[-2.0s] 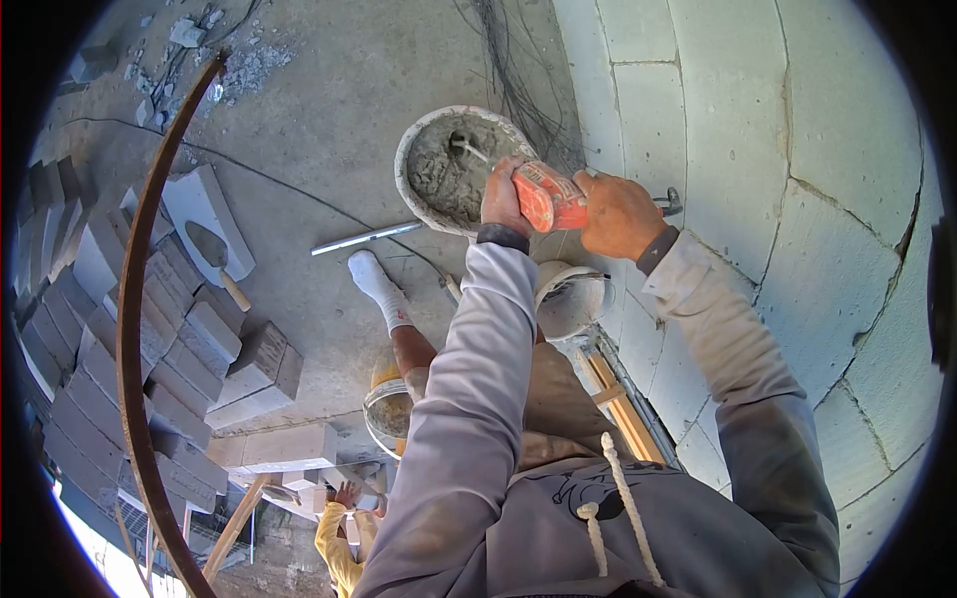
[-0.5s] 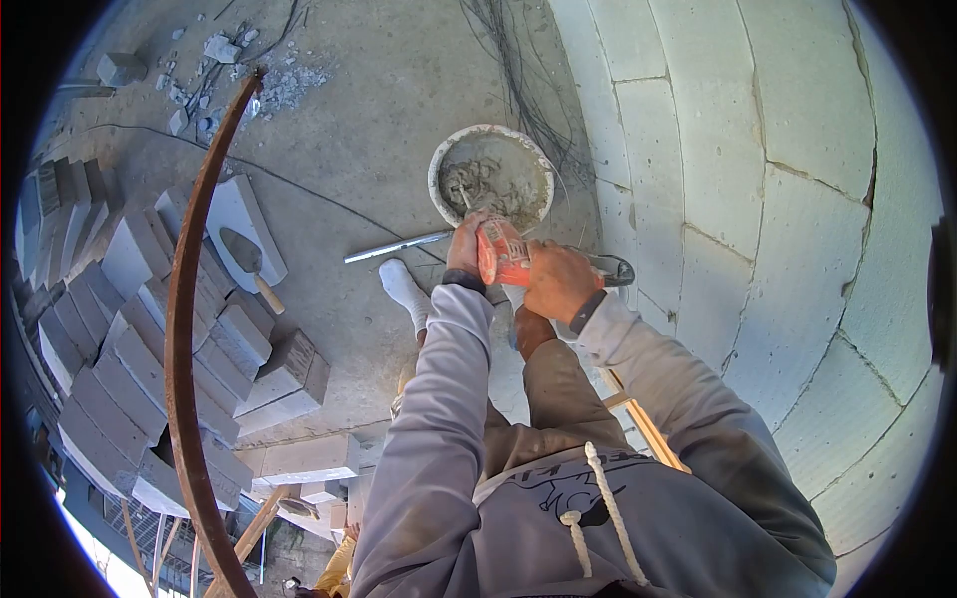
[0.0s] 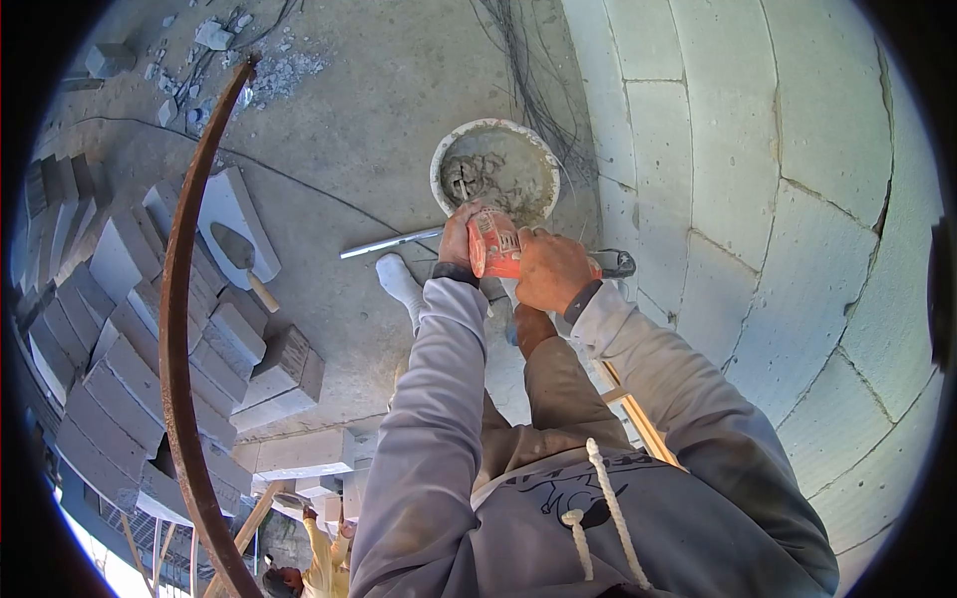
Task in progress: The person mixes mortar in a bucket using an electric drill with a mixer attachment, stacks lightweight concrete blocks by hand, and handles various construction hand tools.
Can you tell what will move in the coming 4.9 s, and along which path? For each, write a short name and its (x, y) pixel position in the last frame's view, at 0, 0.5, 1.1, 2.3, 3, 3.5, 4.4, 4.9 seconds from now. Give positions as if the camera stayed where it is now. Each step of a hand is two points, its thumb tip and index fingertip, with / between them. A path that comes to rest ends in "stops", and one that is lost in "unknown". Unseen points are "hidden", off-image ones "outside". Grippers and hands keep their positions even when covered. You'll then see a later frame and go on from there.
orange electric drill with mixer attachment: (493, 242) (484, 244) (503, 245) (552, 271) (567, 280) (567, 266) (544, 252) (526, 261)
left hand: (475, 201)/(488, 206) (464, 210)/(485, 209) (477, 206)/(496, 207) (532, 235)/(543, 239) (552, 237)/(558, 240) (547, 226)/(553, 230) (520, 212)/(531, 214) (501, 222)/(520, 222)
right hand: (531, 275)/(530, 249) (524, 267)/(519, 241) (538, 279)/(536, 246) (591, 300)/(584, 267) (600, 311)/(594, 270) (599, 299)/(595, 260) (584, 277)/(575, 245) (570, 290)/(556, 251)

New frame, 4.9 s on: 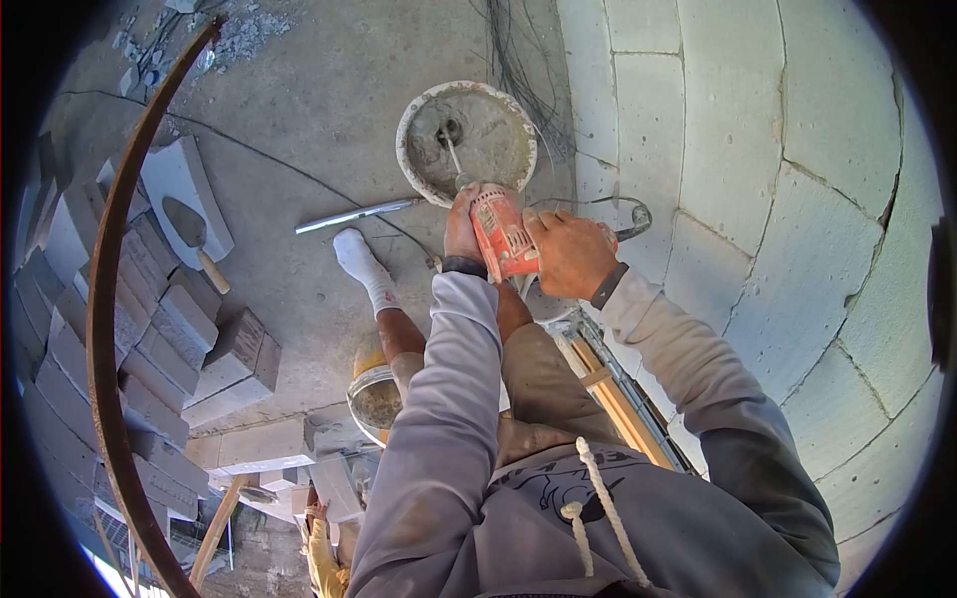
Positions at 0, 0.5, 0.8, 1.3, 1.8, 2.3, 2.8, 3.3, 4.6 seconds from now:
orange electric drill with mixer attachment: (501, 232) (495, 242) (492, 258) (485, 250) (503, 221) (536, 206) (501, 230) (479, 244) (533, 226)
left hand: (474, 187)/(495, 188) (467, 201)/(486, 203) (462, 213)/(480, 215) (463, 201)/(475, 205) (476, 173)/(492, 177) (505, 161)/(530, 165) (475, 180)/(486, 184) (454, 195)/(466, 197) (513, 185)/(518, 183)
right hand: (552, 266)/(537, 221) (548, 276)/(530, 232) (539, 289)/(524, 245) (525, 290)/(517, 243) (547, 258)/(539, 213) (588, 237)/(578, 202) (545, 269)/(539, 223) (523, 283)/(515, 235) (578, 262)/(573, 229)

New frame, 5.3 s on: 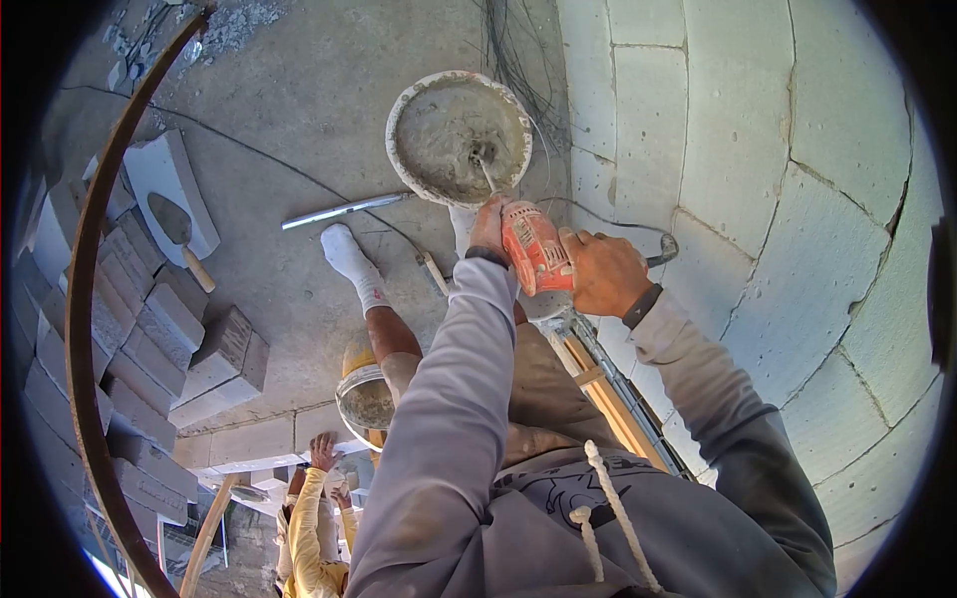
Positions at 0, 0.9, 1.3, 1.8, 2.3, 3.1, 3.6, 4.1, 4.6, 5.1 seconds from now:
orange electric drill with mixer attachment: (535, 247) (507, 275) (495, 279) (482, 269) (476, 269) (533, 218) (555, 240) (549, 272) (561, 290) (507, 310)
left hand: (498, 193)/(513, 195) (478, 220)/(490, 226) (466, 224)/(480, 229) (451, 215)/(464, 223) (449, 213)/(457, 219) (507, 166)/(518, 173) (534, 185)/(541, 193) (530, 218)/(539, 223) (546, 234)/(547, 243) (493, 248)/(502, 258)
right hand: (581, 279)/(572, 239) (554, 310)/(547, 278) (543, 314)/(536, 281) (518, 317)/(516, 272) (518, 310)/(514, 262) (570, 257)/(572, 223) (586, 277)/(584, 243) (573, 308)/(572, 276) (583, 335)/(582, 301) (532, 360)/(536, 318)

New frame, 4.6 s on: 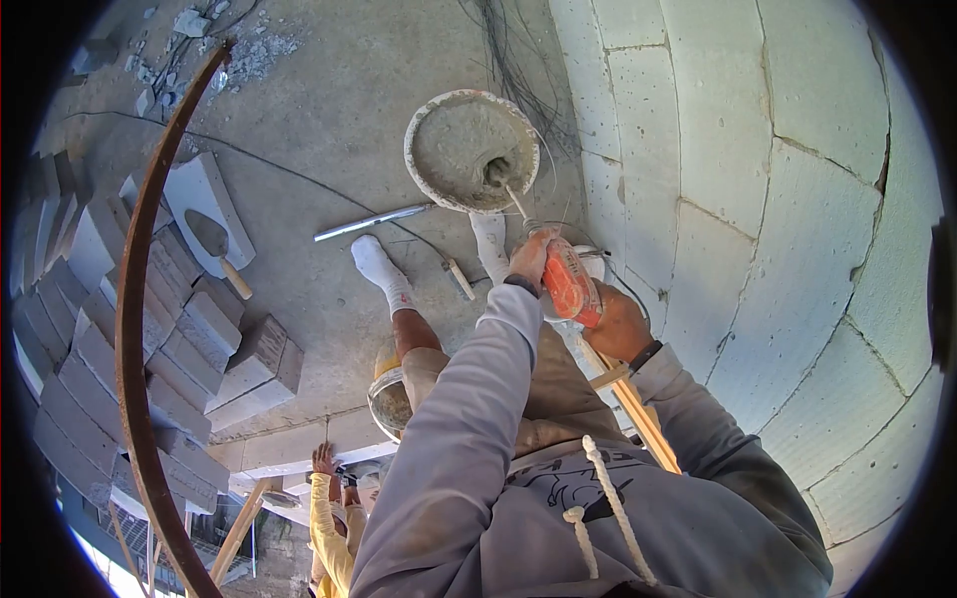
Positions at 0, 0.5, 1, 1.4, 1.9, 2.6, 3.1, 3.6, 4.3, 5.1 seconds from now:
orange electric drill with mixer attachment: (567, 280) (518, 300) (485, 272) (491, 233) (502, 206) (479, 192) (521, 223) (493, 151) (523, 127) (483, 193)
left hand: (552, 230)/(554, 239) (505, 246)/(513, 255) (468, 222)/(478, 231) (474, 184)/(482, 192) (486, 156)/(493, 162) (456, 146)/(470, 152) (478, 162)/(505, 168) (468, 111)/(475, 114) (491, 100)/(501, 104) (455, 161)/(465, 162)
right hand: (587, 318)/(585, 287) (541, 343)/(543, 304) (511, 312)/(511, 279) (523, 273)/(524, 243) (538, 247)/(539, 219) (525, 228)/(523, 202) (571, 272)/(570, 220) (526, 179)/(531, 155) (558, 152)/(562, 130) (520, 209)/(520, 187)

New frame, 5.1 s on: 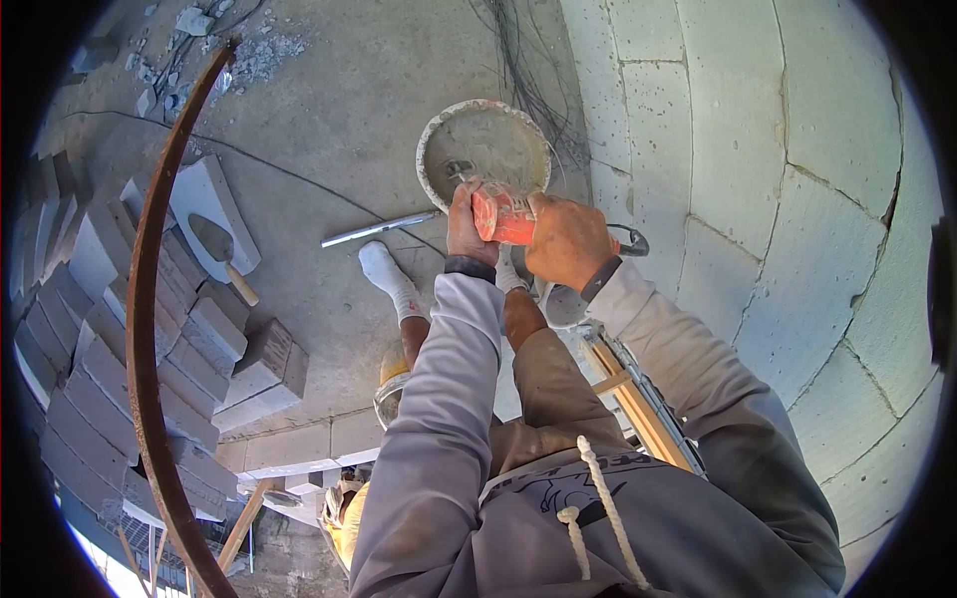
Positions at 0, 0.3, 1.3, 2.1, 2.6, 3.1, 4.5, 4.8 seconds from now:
orange electric drill with mixer attachment: (502, 214) (506, 237) (513, 280) (579, 292) (574, 262) (516, 206) (559, 261) (612, 261)
left hand: (473, 179)/(483, 180) (481, 200)/(490, 201) (500, 236)/(514, 239) (551, 241)/(562, 245) (536, 206)/(551, 207) (493, 164)/(504, 169) (522, 212)/(539, 215) (572, 206)/(583, 208)
right hand: (541, 234)/(541, 212) (541, 267)/(545, 244) (538, 320)/(543, 287) (620, 329)/(616, 280) (617, 304)/(617, 248) (553, 242)/(554, 216) (601, 290)/(596, 247) (651, 298)/(652, 249)

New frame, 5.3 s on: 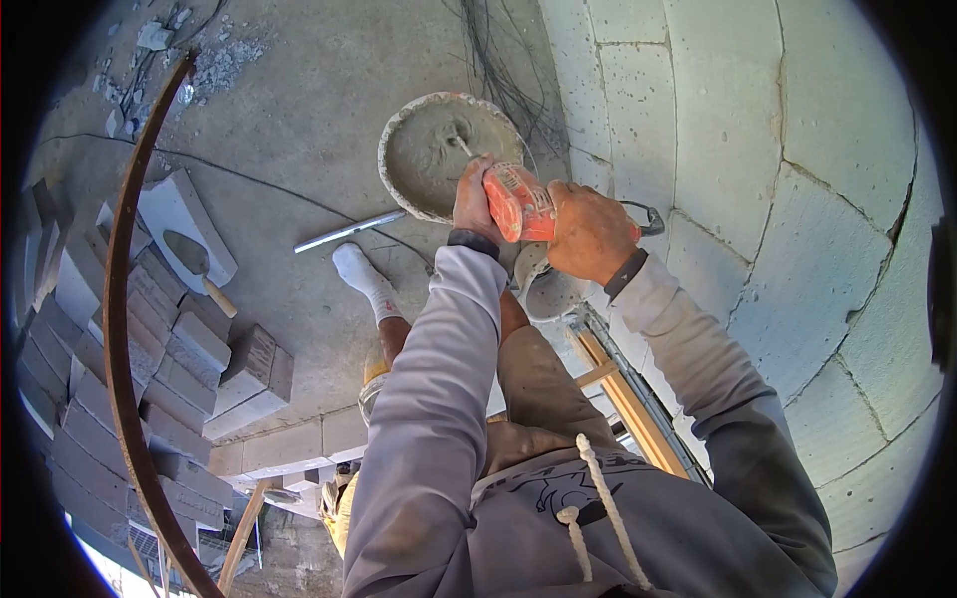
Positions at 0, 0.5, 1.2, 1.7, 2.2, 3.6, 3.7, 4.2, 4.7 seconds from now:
orange electric drill with mixer attachment: (517, 202) (529, 221) (517, 255) (501, 262) (478, 262) (502, 256) (507, 259) (506, 278) (487, 297)
left hand: (485, 153)/(501, 158) (503, 175)/(516, 179) (493, 204)/(507, 208) (477, 212)/(488, 214) (451, 214)/(465, 216) (475, 207)/(488, 211) (482, 211)/(493, 215) (484, 233)/(499, 236) (470, 246)/(485, 253)
right hand: (562, 232)/(562, 205) (573, 254)/(568, 223) (550, 291)/(552, 260) (534, 297)/(536, 269) (515, 297)/(515, 268) (529, 296)/(535, 262) (534, 299)/(540, 268) (533, 323)/(538, 289) (518, 334)/(519, 307)

